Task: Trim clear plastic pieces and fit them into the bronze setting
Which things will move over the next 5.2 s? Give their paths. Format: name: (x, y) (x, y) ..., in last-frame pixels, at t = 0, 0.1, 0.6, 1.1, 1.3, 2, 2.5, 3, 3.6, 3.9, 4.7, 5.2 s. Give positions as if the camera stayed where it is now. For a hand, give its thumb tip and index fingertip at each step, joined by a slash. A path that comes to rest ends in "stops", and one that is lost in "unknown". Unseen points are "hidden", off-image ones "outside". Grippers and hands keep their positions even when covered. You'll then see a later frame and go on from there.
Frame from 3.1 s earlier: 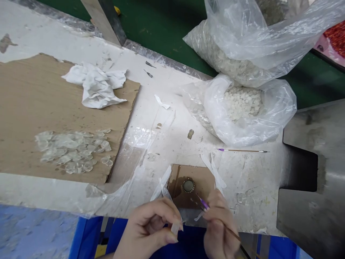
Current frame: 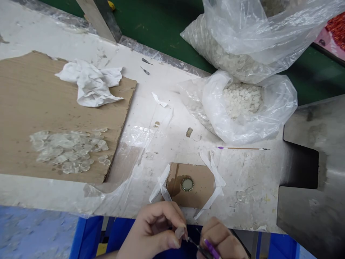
purple and black twin-tip applicator with wooden handle: (215, 254) (221, 251) (202, 220) hidden hidden hidden hidden hidden (232, 255) hidden hidden hidden
small clear plastic piece: (180, 232) (179, 230) (167, 235) hidden hidden hidden hidden hidden hidden hidden hidden hidden
left hand: (181, 241)/(180, 230) (180, 237)/(179, 228) (168, 243)/(170, 233) unknown
right hand: outside outside (199, 207)/(185, 210) unknown

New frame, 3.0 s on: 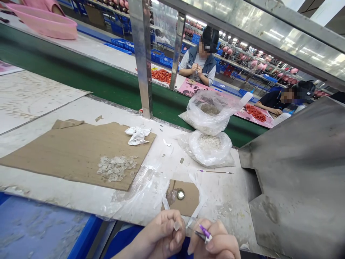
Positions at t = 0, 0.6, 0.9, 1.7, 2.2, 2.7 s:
purple and black twin-tip applicator with wooden handle: (209, 239) (201, 204) (210, 209) (201, 198) (203, 199) (204, 204)
small clear plastic piece: (177, 226) (174, 198) (178, 193) (179, 195) (179, 197) (179, 202)
left hand: (172, 221)/(176, 232) (173, 194)/(172, 203) (177, 190)/(174, 200) (180, 190)/(176, 204) (180, 191)/(177, 207) (180, 199)/(177, 205)
right hand: (227, 251)/(201, 246) (192, 193)/(184, 196) (215, 210)/(198, 207) (205, 202)/(193, 197) (209, 203)/(194, 198) (213, 208)/(196, 205)

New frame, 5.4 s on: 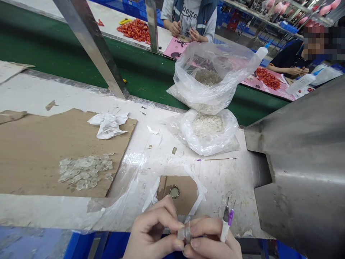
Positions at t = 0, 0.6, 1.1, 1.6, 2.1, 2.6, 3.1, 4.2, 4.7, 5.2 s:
purple and black twin-tip applicator with wooden handle: hidden hidden (212, 221) (211, 213) (188, 208) (190, 211) (206, 216) (209, 231) (209, 230) (195, 210)
small clear plastic piece: (184, 234) (180, 246) (179, 241) (171, 230) (146, 204) (153, 202) (161, 207) (171, 231) (171, 231) (172, 227)
left hand: (185, 245)/(184, 237) outside/(191, 233) outside/(196, 231) (182, 245)/(185, 224) (154, 206)/(157, 199) (161, 206)/(159, 198) (166, 215)/(165, 200) (177, 250)/(172, 224) (178, 249)/(171, 224) (170, 239)/(173, 217)

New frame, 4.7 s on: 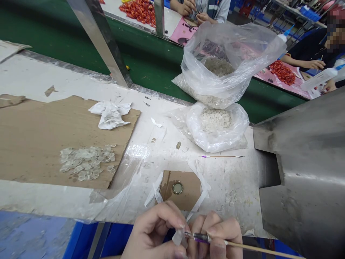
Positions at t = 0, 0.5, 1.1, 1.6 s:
purple and black twin-tip applicator with wooden handle: (222, 242) (204, 215) (206, 221) (206, 226)
small clear plastic piece: (178, 237) (180, 236) (183, 247) (185, 252)
left hand: (185, 257)/(179, 229) (179, 250)/(181, 224) outside/(187, 240) outside/(199, 239)
right hand: (222, 242)/(208, 244) (193, 211)/(182, 212) unknown

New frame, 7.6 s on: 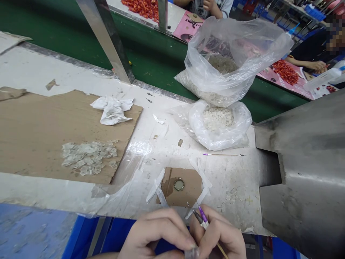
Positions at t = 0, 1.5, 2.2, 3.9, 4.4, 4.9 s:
purple and black twin-tip applicator with wooden handle: (209, 230) (208, 200) (198, 204) (200, 216) (199, 218) (199, 221)
small clear plastic piece: (191, 253) (89, 131) stops
left hand: outside/(201, 251) (98, 144)/(99, 145) (145, 175)/(152, 173) (175, 215)/(178, 212) (176, 227)/(176, 214) (175, 222)/(178, 212)
right hand: outside (209, 191)/(195, 189) (189, 193)/(185, 192) (199, 218)/(194, 210) unknown

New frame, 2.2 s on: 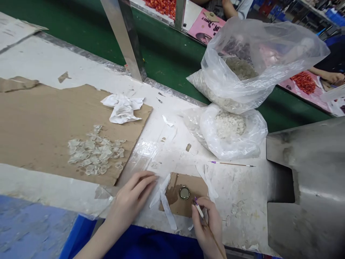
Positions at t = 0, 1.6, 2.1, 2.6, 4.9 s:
purple and black twin-tip applicator with wooden handle: (204, 219) (212, 243) (211, 246) (210, 248) (225, 244)
small clear plastic piece: hidden (182, 232) (182, 237) (183, 233) (174, 233)
left hand: (151, 181)/(157, 180) (184, 237)/(187, 234) (183, 250)/(186, 239) (181, 242)/(188, 235) (168, 235)/(169, 232)
right hand: (195, 205)/(191, 205) (209, 244)/(206, 236) unknown

